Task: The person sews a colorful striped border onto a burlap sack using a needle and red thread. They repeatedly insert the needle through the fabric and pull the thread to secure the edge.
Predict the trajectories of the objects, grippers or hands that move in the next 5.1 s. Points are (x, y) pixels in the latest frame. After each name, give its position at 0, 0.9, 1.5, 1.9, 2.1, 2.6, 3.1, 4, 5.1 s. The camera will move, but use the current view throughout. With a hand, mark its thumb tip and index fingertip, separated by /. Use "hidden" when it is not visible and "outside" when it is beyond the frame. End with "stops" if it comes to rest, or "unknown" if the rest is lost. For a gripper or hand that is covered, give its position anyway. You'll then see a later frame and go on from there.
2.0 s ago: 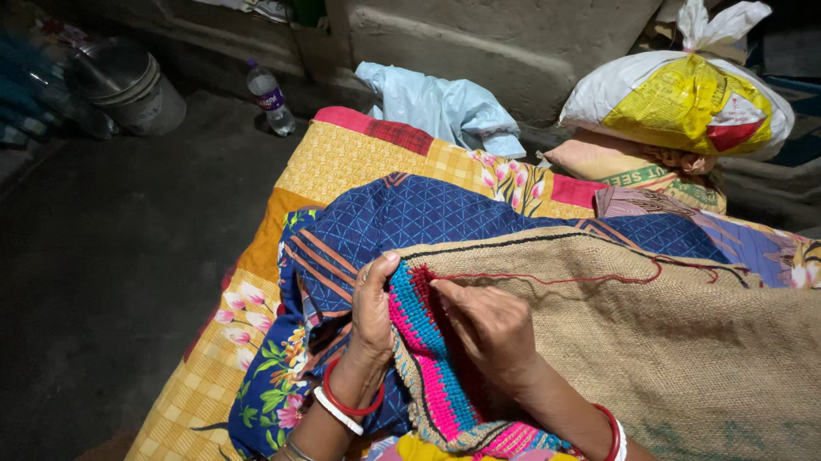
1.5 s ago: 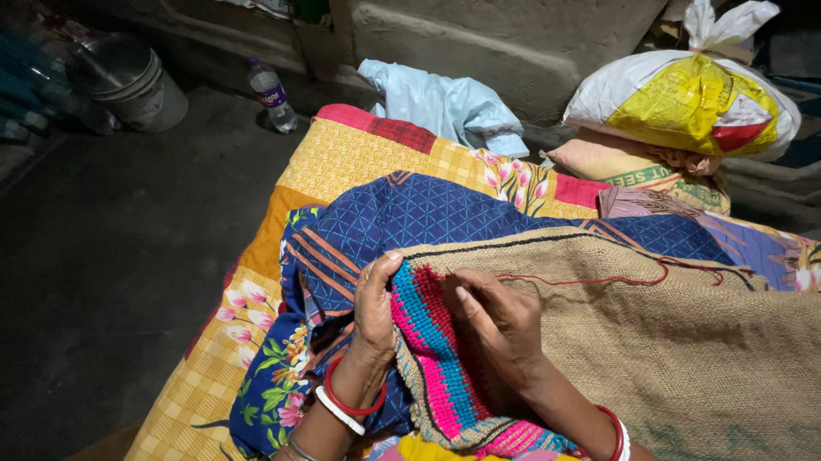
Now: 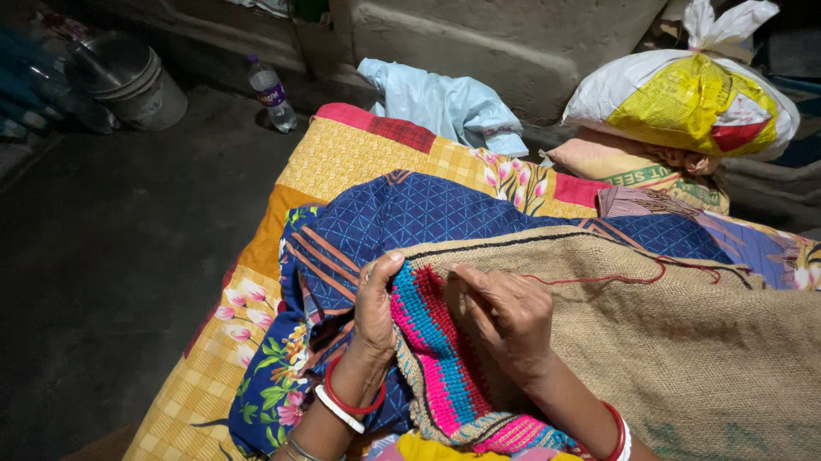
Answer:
sewing needle with red thread: (449, 268) (445, 268) (444, 271) (449, 273) (448, 271) (445, 271) (448, 268) (456, 264) (441, 285)
left hand: (396, 255)/(413, 264) (396, 255)/(415, 263) (397, 255)/(412, 265) (397, 256)/(414, 267) (397, 257)/(413, 267) (397, 256)/(416, 265) (399, 257)/(419, 266) (411, 254)/(425, 260) (421, 251)/(432, 258)
right hand: (466, 294)/(461, 266) (464, 294)/(457, 267) (465, 294)/(455, 270) (466, 293)/(459, 269) (469, 291)/(459, 269) (463, 292)/(456, 270) (467, 288)/(458, 267) (459, 284)/(453, 278) (454, 293)/(449, 289)

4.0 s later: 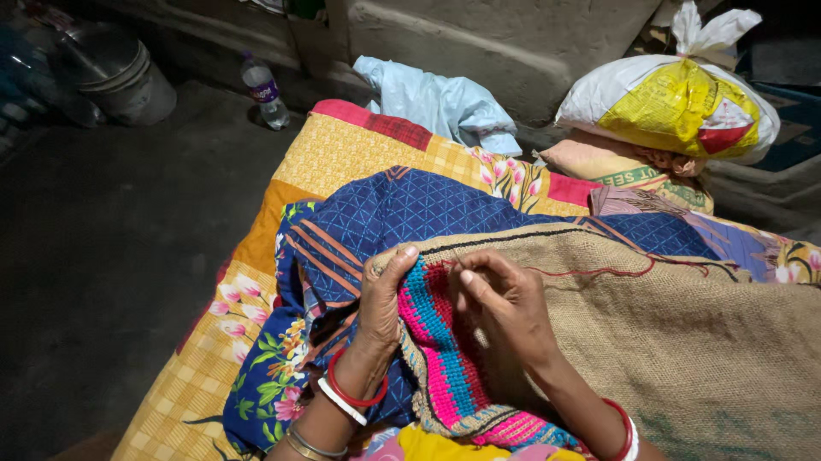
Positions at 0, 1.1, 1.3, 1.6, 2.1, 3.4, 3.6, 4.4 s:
burlap sack with colorful striped embroidery: (603, 339) (606, 339) (605, 337) (601, 338) (623, 347) (635, 357) (634, 355) (642, 356)
sewing needle with red thread: (458, 261) (442, 282) (528, 270) (780, 273) (466, 290) (501, 294) (623, 288) (488, 301)
left hand: (413, 251)/(427, 257) (423, 248)/(434, 255) (420, 246)/(429, 254) (413, 245)/(421, 254) (442, 252)/(452, 259) (465, 262)/(475, 265) (452, 255)/(462, 256) (471, 259)/(481, 261)
right hand: (461, 281)/(454, 275) (456, 290)/(450, 286) (553, 285)/(551, 279) (773, 264)/(767, 254) (478, 300)/(469, 295) (513, 303)/(503, 296) (628, 299)/(622, 289) (500, 311)/(489, 305)

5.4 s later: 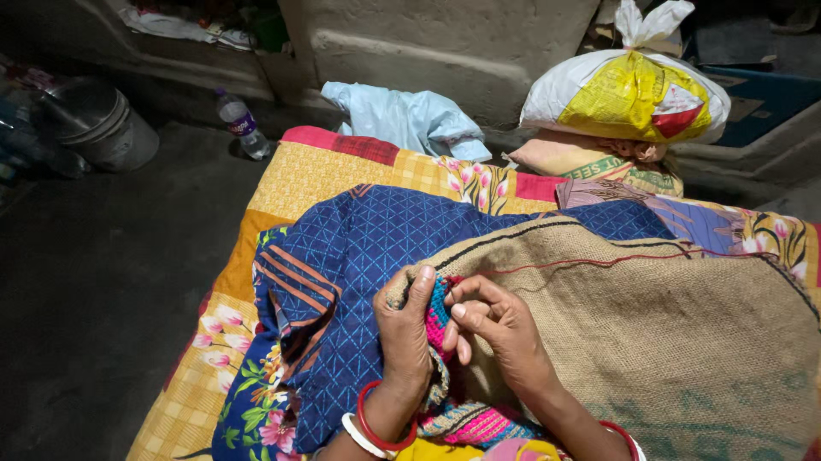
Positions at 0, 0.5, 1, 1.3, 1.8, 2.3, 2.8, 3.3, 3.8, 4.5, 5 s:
sewing needle with red thread: (446, 302) (445, 305) (449, 302) (526, 287) (710, 285) (448, 307) (448, 304) (465, 304) (456, 317) (540, 292) (503, 292)
left hand: (428, 271)/(438, 276) (428, 270)/(438, 277) (434, 276)/(442, 285) (430, 273)/(432, 285) (418, 264)/(431, 271) (422, 266)/(432, 281) (422, 267)/(433, 284) (438, 270)/(447, 278) (430, 270)/(441, 279) (432, 269)/(439, 278) (405, 263)/(421, 266)
right hand: (458, 308)/(450, 303) (458, 314)/(451, 308) (461, 306)/(454, 303) (552, 298)/(542, 292) (649, 278)/(645, 273) (459, 313)/(451, 309) (460, 313)/(452, 308) (480, 309)/(468, 306) (468, 322)/(459, 317) (571, 296)/(557, 283) (774, 274)/(766, 269)

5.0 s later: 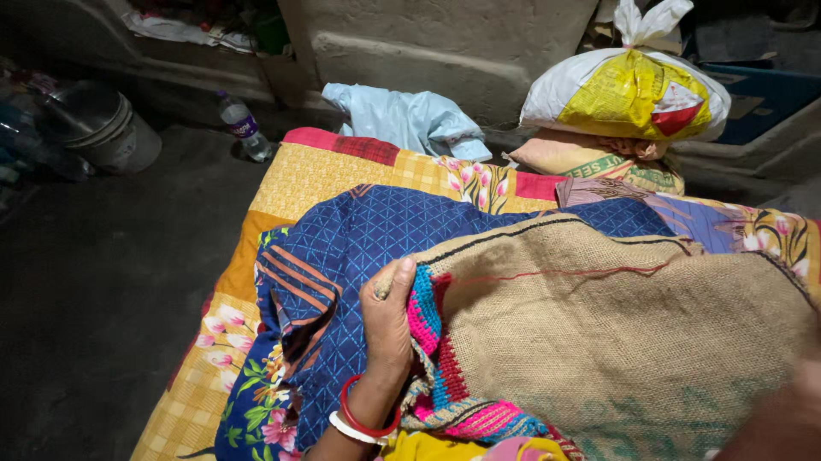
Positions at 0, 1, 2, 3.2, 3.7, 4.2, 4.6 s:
sewing needle with red thread: (504, 291) (429, 292) (447, 292) (433, 289) (426, 287) stops
right hand: (777, 271)/(768, 266) (446, 338)/(447, 327) (454, 305)/(446, 299) (453, 313)/(443, 288) (447, 314)/(434, 285) stops

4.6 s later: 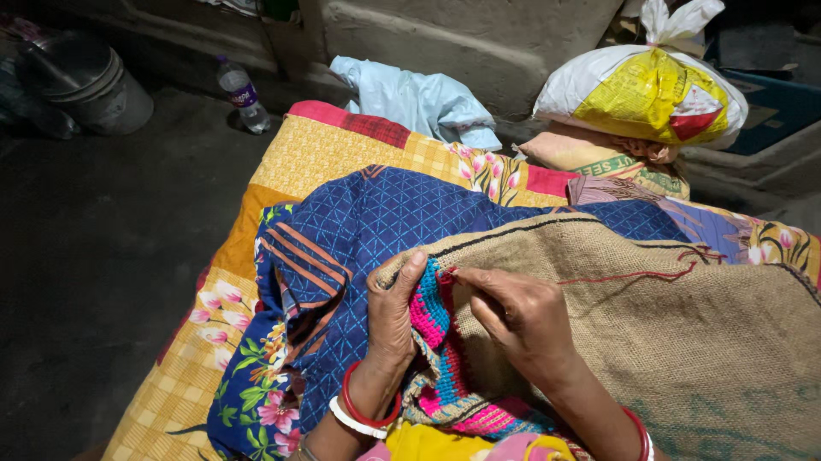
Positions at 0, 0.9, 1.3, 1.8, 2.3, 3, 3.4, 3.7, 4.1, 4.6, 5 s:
sewing needle with red thread: (452, 271) (456, 267) (468, 265) (458, 269) (458, 268) (459, 265) (471, 264) (466, 270) (465, 269) (462, 268) (473, 264)
right hand: (471, 298)/(461, 272) (465, 293)/(462, 269) (482, 282)/(477, 265) (471, 290)/(470, 270) (470, 290)/(467, 270) (467, 282)/(470, 267) (483, 279)/(483, 263) (479, 286)/(480, 269) (477, 286)/(478, 268) (473, 280)/(474, 266) (484, 280)/(485, 262)

